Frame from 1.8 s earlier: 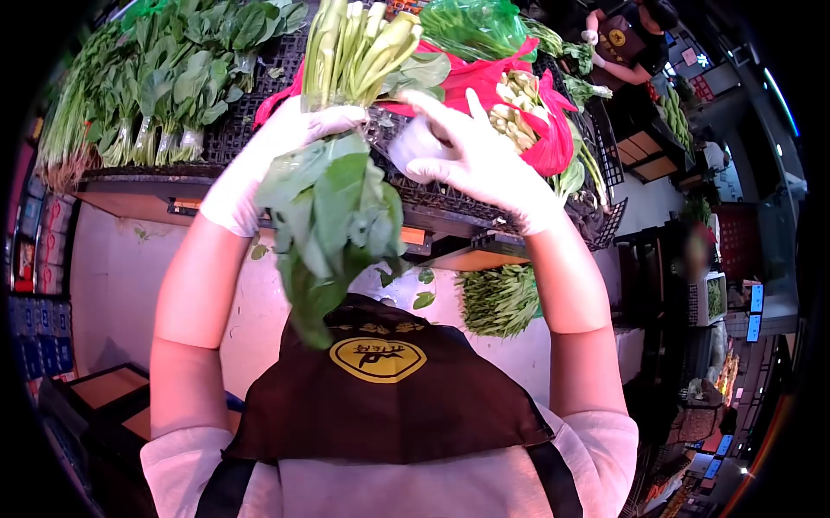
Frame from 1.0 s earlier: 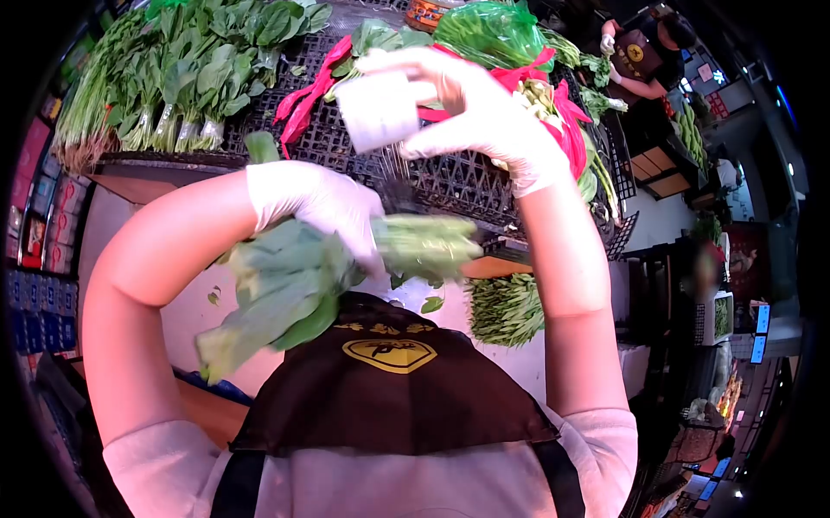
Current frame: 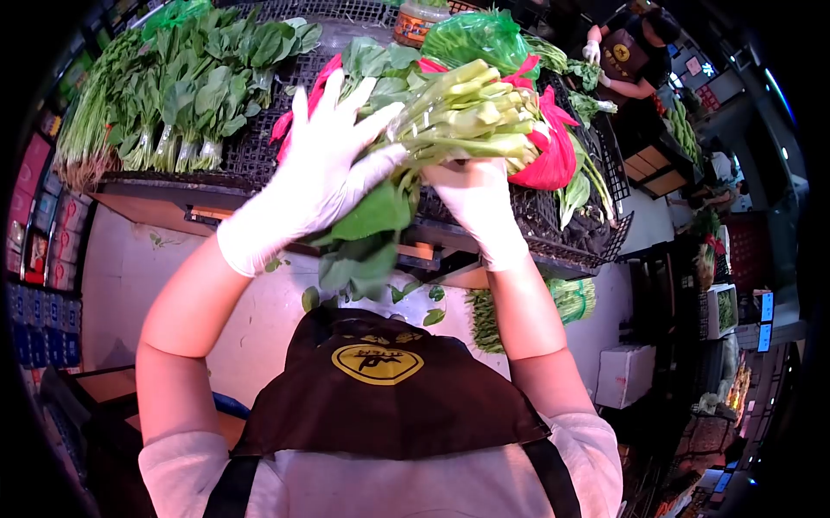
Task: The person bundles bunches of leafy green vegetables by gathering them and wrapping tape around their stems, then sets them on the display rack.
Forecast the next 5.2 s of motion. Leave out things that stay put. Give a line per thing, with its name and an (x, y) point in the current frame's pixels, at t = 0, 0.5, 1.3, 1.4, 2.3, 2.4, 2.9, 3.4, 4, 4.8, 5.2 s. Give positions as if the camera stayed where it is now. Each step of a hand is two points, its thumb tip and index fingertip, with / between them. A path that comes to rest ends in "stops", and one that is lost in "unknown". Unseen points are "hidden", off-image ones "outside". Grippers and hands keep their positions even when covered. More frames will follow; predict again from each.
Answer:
bunch of leafy greens: (396, 168) (344, 153) (368, 198) (377, 186) (342, 231) (305, 186) (372, 93) (244, 101) (243, 88) stops
bunch of leafy greens: (383, 67) (383, 67) (383, 67) (383, 67) (383, 67) (383, 67) (383, 67) (383, 67) (383, 67) outside outside
roll of clear tape: (431, 151) (456, 162) hidden hidden hidden hidden (463, 204) stops
left hand: (389, 165)/(390, 98) (364, 164)/(379, 112) (392, 174)/(373, 154) (388, 147)/(369, 115) (390, 258)/(408, 207) (360, 236)/(374, 212) (299, 165)/(313, 133) (209, 135)/(206, 129) (336, 88)/(331, 89) (361, 22)/(371, 39) (336, 35)/(365, 48)
right hand: (426, 166)/(426, 137) (452, 176)/(442, 123) (392, 155)/(393, 137) (405, 143)/(409, 134) (448, 189)/(449, 178) (455, 207)/(456, 195) (363, 169)/(362, 149) (226, 157)/(235, 153) (376, 100)/(379, 106) (361, 25)/(370, 32) outside

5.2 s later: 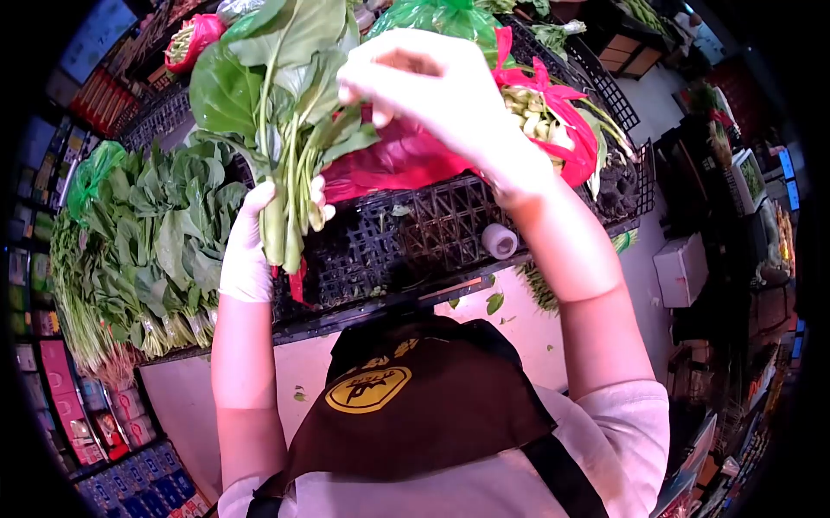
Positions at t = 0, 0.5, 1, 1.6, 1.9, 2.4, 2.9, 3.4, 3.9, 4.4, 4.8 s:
bunch of leafy greens: (288, 117) (385, 214) (420, 354) (521, 390) (541, 364) (479, 355) (468, 347) (465, 342) (467, 339) (466, 337) (502, 345)
left hand: (265, 185)/(310, 160) (359, 330)/(368, 289) (293, 425)/(389, 374) (529, 420)/(508, 356) (574, 352)/(561, 314) (478, 317)/(473, 308) (452, 305)/(458, 303) (454, 312)/(450, 306) (452, 306)/(450, 305) (459, 300)/(456, 291) (481, 295)/(508, 289)
right hand: (352, 78)/(343, 82) (369, 312)/(323, 306) (399, 406)/(379, 404) (523, 393)/(527, 347) (532, 364)/(534, 332) (470, 336)/(464, 333) (457, 307)/(458, 300) (454, 299)/(454, 296) (453, 306)/(458, 293) (448, 308)/(462, 284) (486, 330)/(499, 283)

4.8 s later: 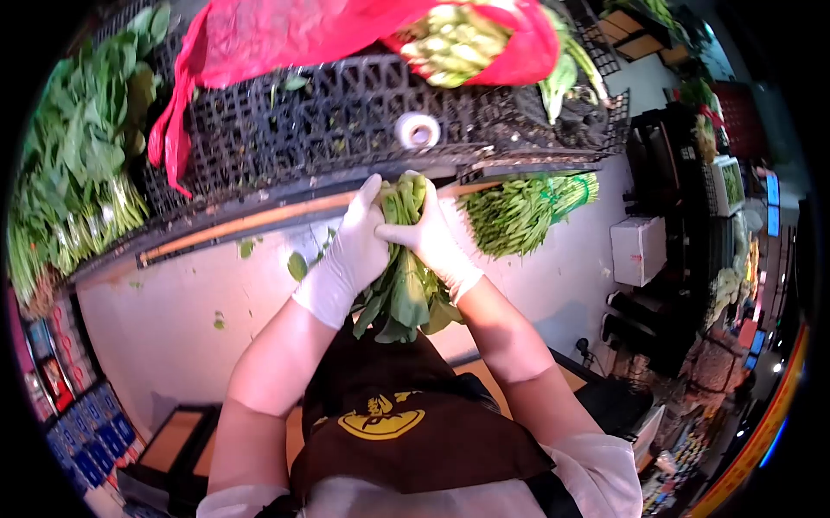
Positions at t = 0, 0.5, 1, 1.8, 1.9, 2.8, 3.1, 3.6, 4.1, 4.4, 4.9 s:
bunch of leafy greens: (402, 259) (457, 275) (414, 286) (198, 268) (196, 270) (353, 228) (312, 246) (275, 245) (290, 239) (289, 249) (246, 110)
roll of clear tape: (416, 132) (416, 132) (415, 130) (413, 127) (404, 113) (447, 138) (469, 124) (391, 114) (444, 84) (482, 64) (480, 14)
left hand: (369, 178)/(412, 181) (496, 249)/(424, 141) (459, 291)/(444, 196) (194, 250)/(182, 222) (186, 250)/(171, 224) (380, 192)/(385, 112) (333, 236)/(346, 157) (286, 209)/(299, 108) (251, 223)/(289, 109) (219, 231)/(299, 115) (313, 9)/outside
right hand: (376, 232)/(406, 176) (477, 208)/(504, 149) (396, 192)/(445, 123) (378, 130)/(401, 136) (392, 117)/(400, 117) (486, 193)/(455, 77) (487, 200)/(449, 52) (421, 179)/(360, 16) (441, 142)/outside (462, 98)/(466, 85) outside

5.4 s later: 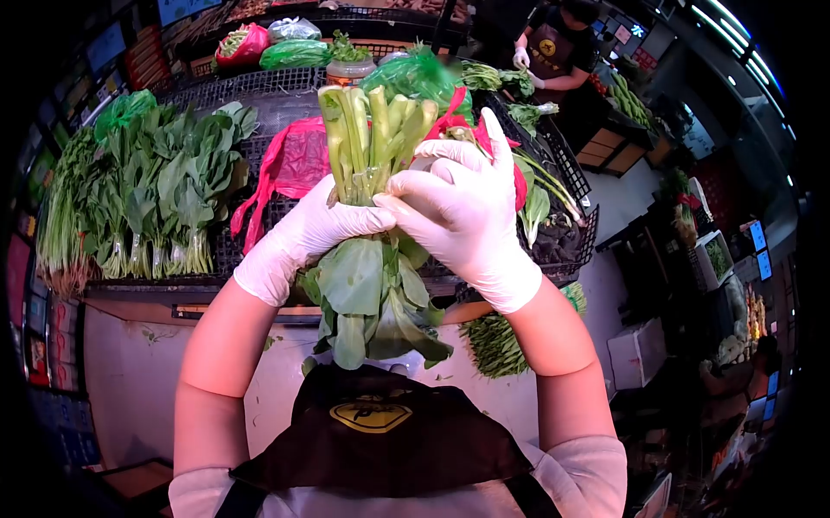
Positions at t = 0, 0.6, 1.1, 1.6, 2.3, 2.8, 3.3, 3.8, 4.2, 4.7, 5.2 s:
bunch of leafy greens: (367, 227) (342, 267) (296, 272) (279, 238) (363, 240) (387, 251) (383, 249) (358, 242) (334, 308) (306, 235) (388, 242)
roll of clear tape: (421, 188) (414, 253) (398, 277) (407, 286) (393, 222) (385, 184) (395, 206) (407, 233) (354, 207) (384, 293) (393, 254)
left hand: (395, 218)/(403, 183) (379, 271)/(384, 244) (334, 282)/(329, 265) (323, 224)/(335, 198) (410, 255)/(411, 193) (435, 269)/(437, 176) (398, 203)/(387, 193) (370, 237)/(361, 189) (348, 315)/(351, 290) (310, 237)/(311, 220) (397, 220)/(383, 164)
right hand: (392, 202)/(402, 191) (406, 250)/(385, 200) (398, 282)/(391, 235) (402, 284)/(400, 266) (375, 232)/(379, 206) (425, 175)/(393, 164) (415, 205)/(422, 196) (405, 237)/(405, 186) (380, 248)/(344, 192) (396, 324)/(381, 293) (397, 211)/(406, 179)

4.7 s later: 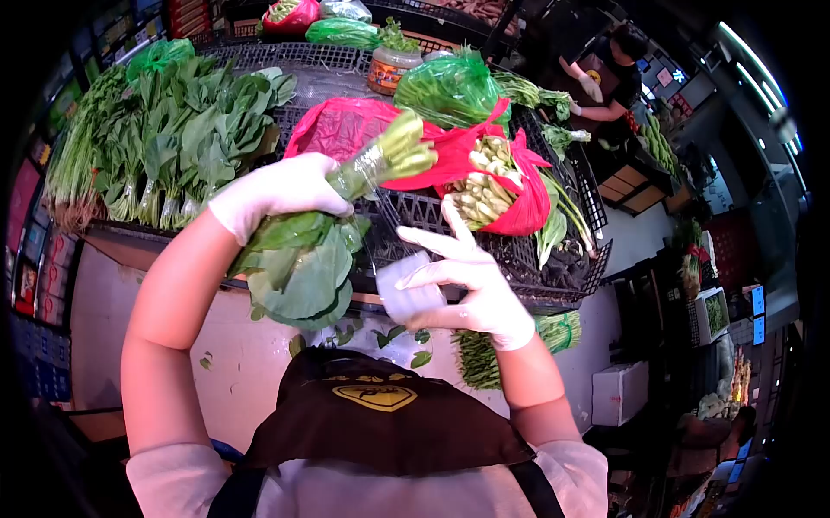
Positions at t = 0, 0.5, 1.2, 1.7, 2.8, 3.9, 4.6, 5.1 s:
bunch of leafy greens: (331, 214) (418, 237) (388, 242) (390, 271) (295, 72) (278, 100) stops
roll of clear tape: (411, 287) (419, 249) (427, 215) (431, 234) (441, 255) stops
empty red plastic bag: (344, 132) (344, 132) (344, 132) (344, 132) (344, 132) (342, 82) (538, 394) (559, 473)
left hand: (338, 216)/(340, 199) (433, 216)/(428, 158) (410, 219)/(402, 194) (431, 290)/(426, 226) (240, 149)/(241, 143) (308, 147)/(314, 135) (500, 396)/(558, 341) (576, 461)/(574, 469)
right hand: (414, 320)/(407, 286) (429, 208)/(443, 177) (412, 223)/(431, 196) (422, 248)/(426, 231) (271, 107)/(281, 104) (376, 129)/(374, 125) (548, 397)/(547, 379) (547, 476)/(559, 471)

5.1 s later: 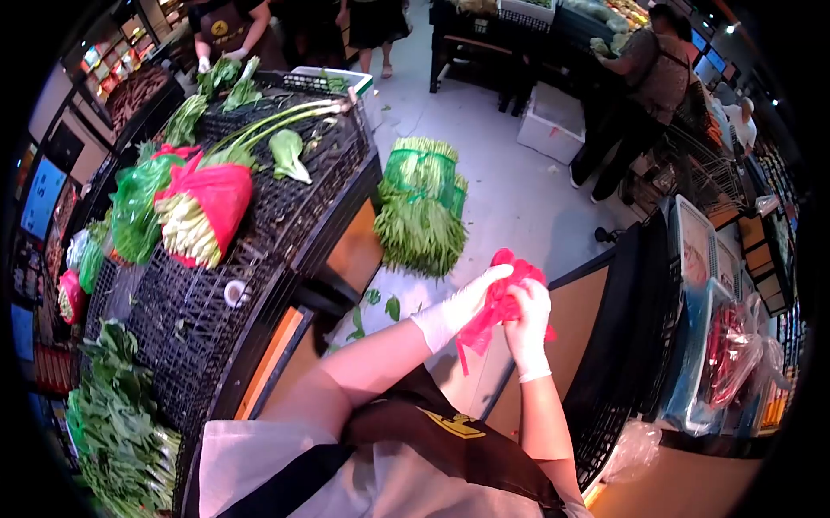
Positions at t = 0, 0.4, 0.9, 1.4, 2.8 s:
empty red plastic bag: (508, 295) (462, 173) (469, 95) (531, 69) (378, 54)
left hand: (505, 268)/(519, 273) (445, 161)/(465, 165) (461, 102)/(468, 102) (519, 72)/(523, 83) (406, 66)/(404, 75)
right hand: (506, 307)/(508, 291) (478, 208)/(485, 170) (462, 105)/(457, 87) (525, 69)/(522, 67) (376, 55)/(384, 57)

